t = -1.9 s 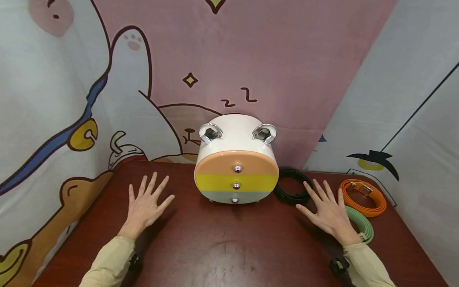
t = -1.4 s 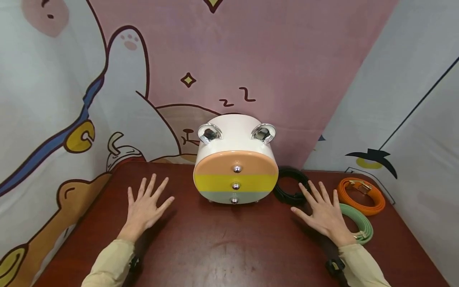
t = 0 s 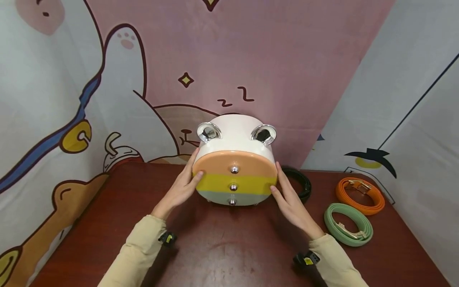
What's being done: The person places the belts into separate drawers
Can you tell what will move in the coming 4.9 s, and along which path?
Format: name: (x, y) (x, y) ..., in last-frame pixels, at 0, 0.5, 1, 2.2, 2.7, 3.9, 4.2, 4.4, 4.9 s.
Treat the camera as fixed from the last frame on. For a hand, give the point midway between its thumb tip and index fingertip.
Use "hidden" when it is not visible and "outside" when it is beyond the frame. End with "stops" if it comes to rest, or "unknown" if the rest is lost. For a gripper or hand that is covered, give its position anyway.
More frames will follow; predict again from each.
left hand: (206, 160) (209, 162) (209, 162) (217, 136) stops
right hand: (279, 175) (284, 178) (285, 178) (271, 193) (258, 188) (243, 174) (243, 174) (243, 173) (244, 178)

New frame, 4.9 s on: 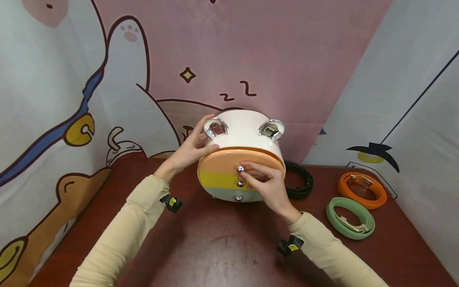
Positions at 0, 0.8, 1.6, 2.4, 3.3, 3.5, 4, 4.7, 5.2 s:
peach drawer with silver knob: (242, 161) (241, 165) (241, 171) (241, 178) (242, 185) stops
right hand: (247, 171) (248, 178) (247, 190) (251, 206) (253, 222) (253, 223) (260, 224) (280, 212) (294, 205)

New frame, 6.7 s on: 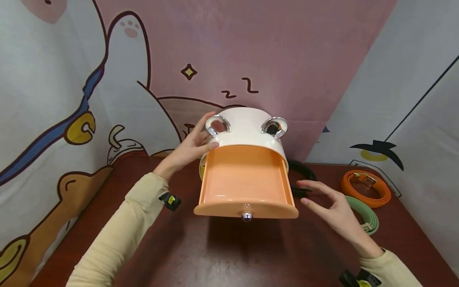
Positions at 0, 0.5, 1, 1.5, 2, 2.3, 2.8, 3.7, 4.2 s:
right hand: (305, 191) (308, 187) (309, 183) (314, 179) (316, 175) stops

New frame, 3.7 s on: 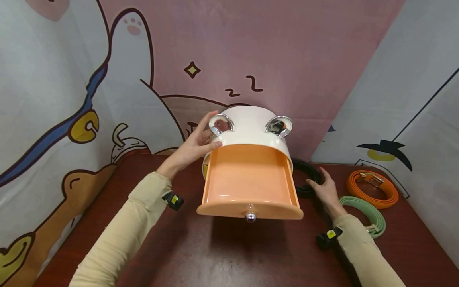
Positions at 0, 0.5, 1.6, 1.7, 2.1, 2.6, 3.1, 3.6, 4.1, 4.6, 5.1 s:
coiled black belt: (305, 178) (305, 178) (307, 180) (308, 179) (312, 179) (314, 180) (318, 182) (321, 183) (324, 183) (326, 182) (330, 180)
right hand: (321, 172) (320, 174) (328, 173) (329, 172) (334, 171) (337, 172) (342, 170) (344, 169) (347, 168) (350, 167) (353, 165)

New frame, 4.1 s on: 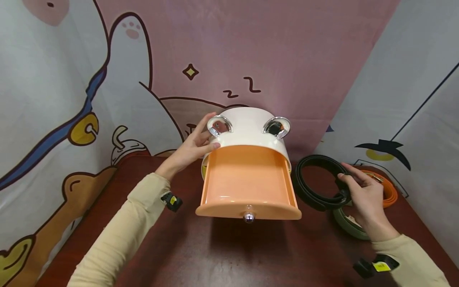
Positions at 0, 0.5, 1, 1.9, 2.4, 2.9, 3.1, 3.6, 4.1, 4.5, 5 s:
coiled black belt: (322, 183) (324, 182) (327, 180) (327, 175) (318, 171) (307, 171) (303, 171) (297, 170) (289, 167) (283, 169) (271, 171)
right hand: (345, 168) (348, 166) (351, 164) (352, 157) (346, 151) (334, 148) (329, 148) (322, 145) (311, 142) (303, 143) (289, 146)

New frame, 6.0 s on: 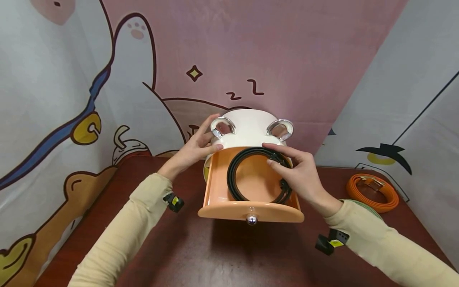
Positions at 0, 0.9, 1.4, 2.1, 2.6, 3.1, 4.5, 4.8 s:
right hand: (271, 153) (274, 146) (280, 146) (284, 165) (276, 182) (271, 204) (258, 245) (252, 241)

